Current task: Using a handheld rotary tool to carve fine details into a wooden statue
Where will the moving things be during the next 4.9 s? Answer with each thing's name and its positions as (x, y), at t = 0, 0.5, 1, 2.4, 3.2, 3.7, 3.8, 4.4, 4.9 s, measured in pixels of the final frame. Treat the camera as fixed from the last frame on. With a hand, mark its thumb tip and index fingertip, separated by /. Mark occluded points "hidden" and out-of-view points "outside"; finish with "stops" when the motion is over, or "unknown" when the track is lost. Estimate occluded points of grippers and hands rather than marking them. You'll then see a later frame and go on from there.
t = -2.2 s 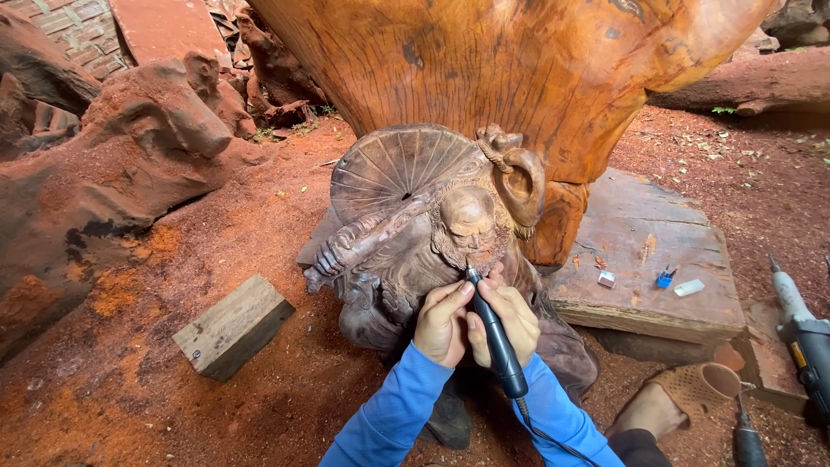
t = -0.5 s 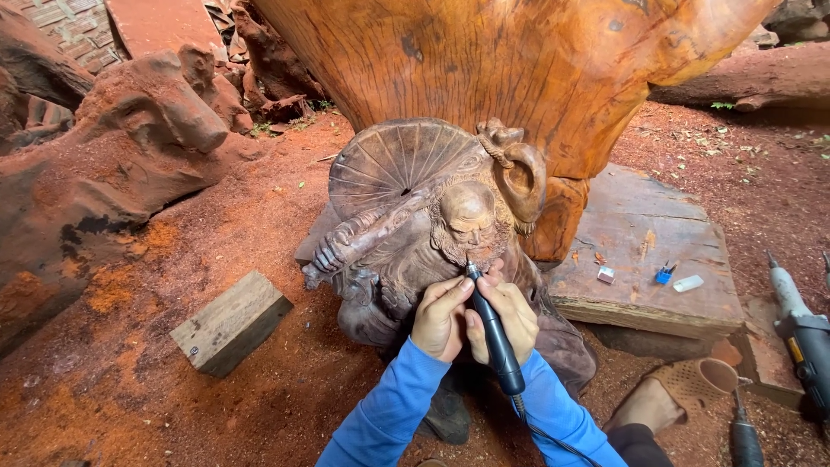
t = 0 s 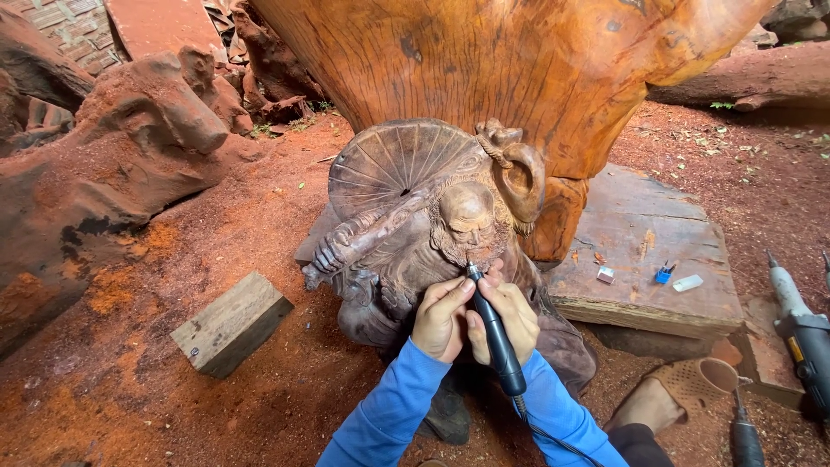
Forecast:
left hand: (479, 276)/(492, 277) (481, 276)/(494, 277) (475, 277)/(490, 275) (484, 276)/(501, 279) (478, 278)/(495, 278) (482, 277)/(500, 278) (485, 278)/(502, 280) (496, 282)/(510, 285) (490, 279)/(508, 273)
right hand: (472, 311)/(481, 283) (473, 310)/(481, 283) (469, 313)/(480, 282) (475, 311)/(486, 281) (473, 311)/(482, 280) (473, 311)/(483, 280) (477, 311)/(488, 280) stops

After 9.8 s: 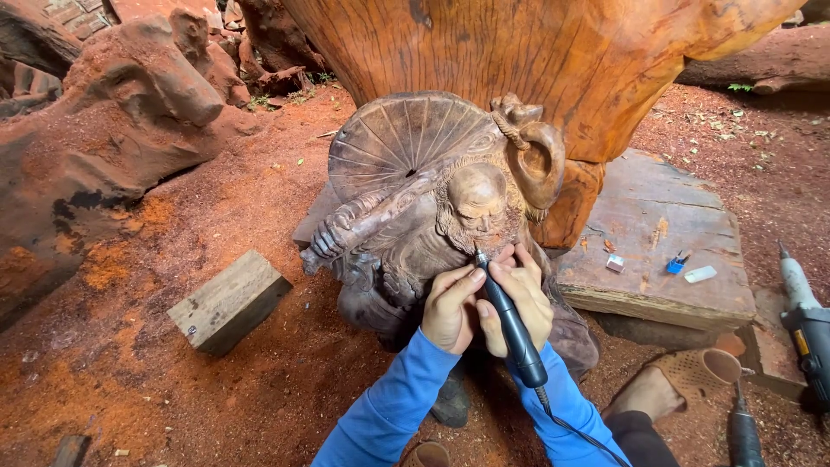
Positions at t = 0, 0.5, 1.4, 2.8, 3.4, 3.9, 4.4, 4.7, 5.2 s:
black handheld rotary carving tool: (512, 322) (511, 323) (517, 324) (523, 323) (521, 324) (620, 358) (571, 330) (537, 341) (522, 329)
left hand: (500, 263)/(506, 261) (501, 264)/(508, 265) (504, 267)/(516, 274) (508, 269)/(522, 271) (502, 266)/(515, 267) (523, 373)/(522, 376) (492, 318)/(504, 314) (498, 280)/(514, 281) (482, 265)/(495, 273)
right hand: (479, 301)/(490, 267) (480, 301)/(491, 268) (486, 306)/(500, 270) (492, 305)/(501, 270) (488, 304)/(498, 269) (597, 322)/(614, 284) (535, 302)/(554, 260) (496, 310)/(504, 279) (478, 295)/(487, 269)

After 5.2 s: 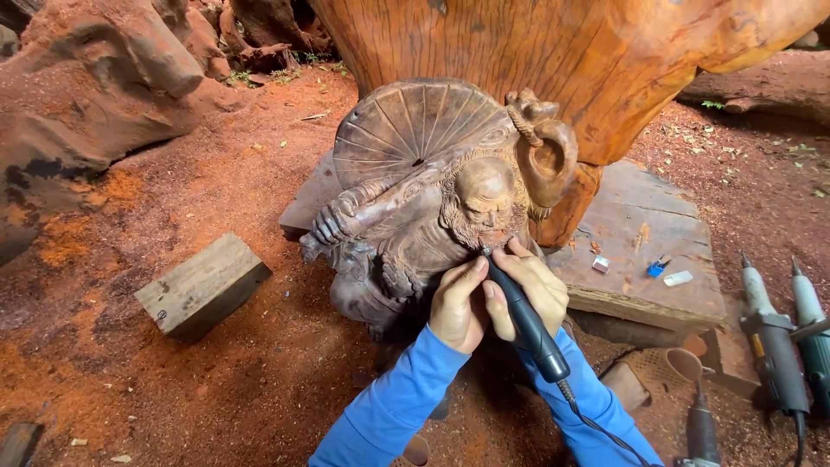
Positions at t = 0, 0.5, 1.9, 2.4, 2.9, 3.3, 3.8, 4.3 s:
black handheld rotary carving tool: (527, 318) (529, 316) (534, 316) (538, 315) (535, 314) (539, 314) stops
left hand: (489, 253)/(502, 262) (495, 254)/(507, 263) (501, 251)/(514, 263) (502, 256)/(516, 265) (500, 257)/(512, 265) (507, 254)/(522, 255) (505, 255)/(519, 252) (515, 247)/(530, 251)
right hand: (485, 282)/(495, 258) (492, 282)/(500, 257) (498, 281)/(505, 257) (504, 281)/(512, 256) (503, 281)/(511, 256) (508, 281)/(518, 253) (514, 280)/(526, 250) (512, 276)/(521, 249)

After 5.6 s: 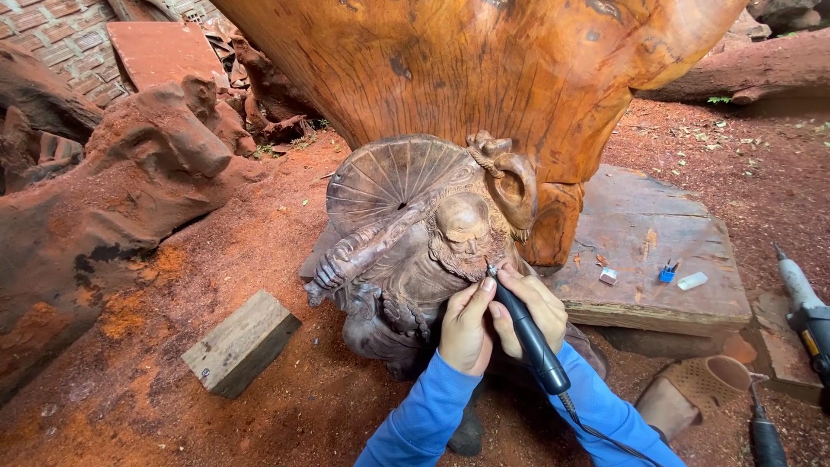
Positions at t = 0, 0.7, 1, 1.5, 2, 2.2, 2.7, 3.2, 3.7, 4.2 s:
black handheld rotary carving tool: (527, 332) (505, 338) (504, 337) (533, 392) (727, 412) (731, 435) (594, 373) (573, 322) (565, 308) (579, 254)
left hand: (496, 275)/(511, 281) (470, 276)/(489, 283) (468, 277)/(486, 282) (485, 320)/(502, 311) outside outside (544, 327)/(553, 330) (535, 288)/(548, 302) (526, 281)/(533, 291) (521, 250)/(530, 252)
right hand: (492, 306)/(499, 277) (467, 313)/(474, 281) (465, 309)/(472, 279) (498, 399)/(501, 354) (667, 388)/(673, 347) (672, 395)/(692, 360) (570, 371)/(574, 311) (559, 313)/(540, 281) (550, 292)/(533, 271) (541, 248)/(528, 238)

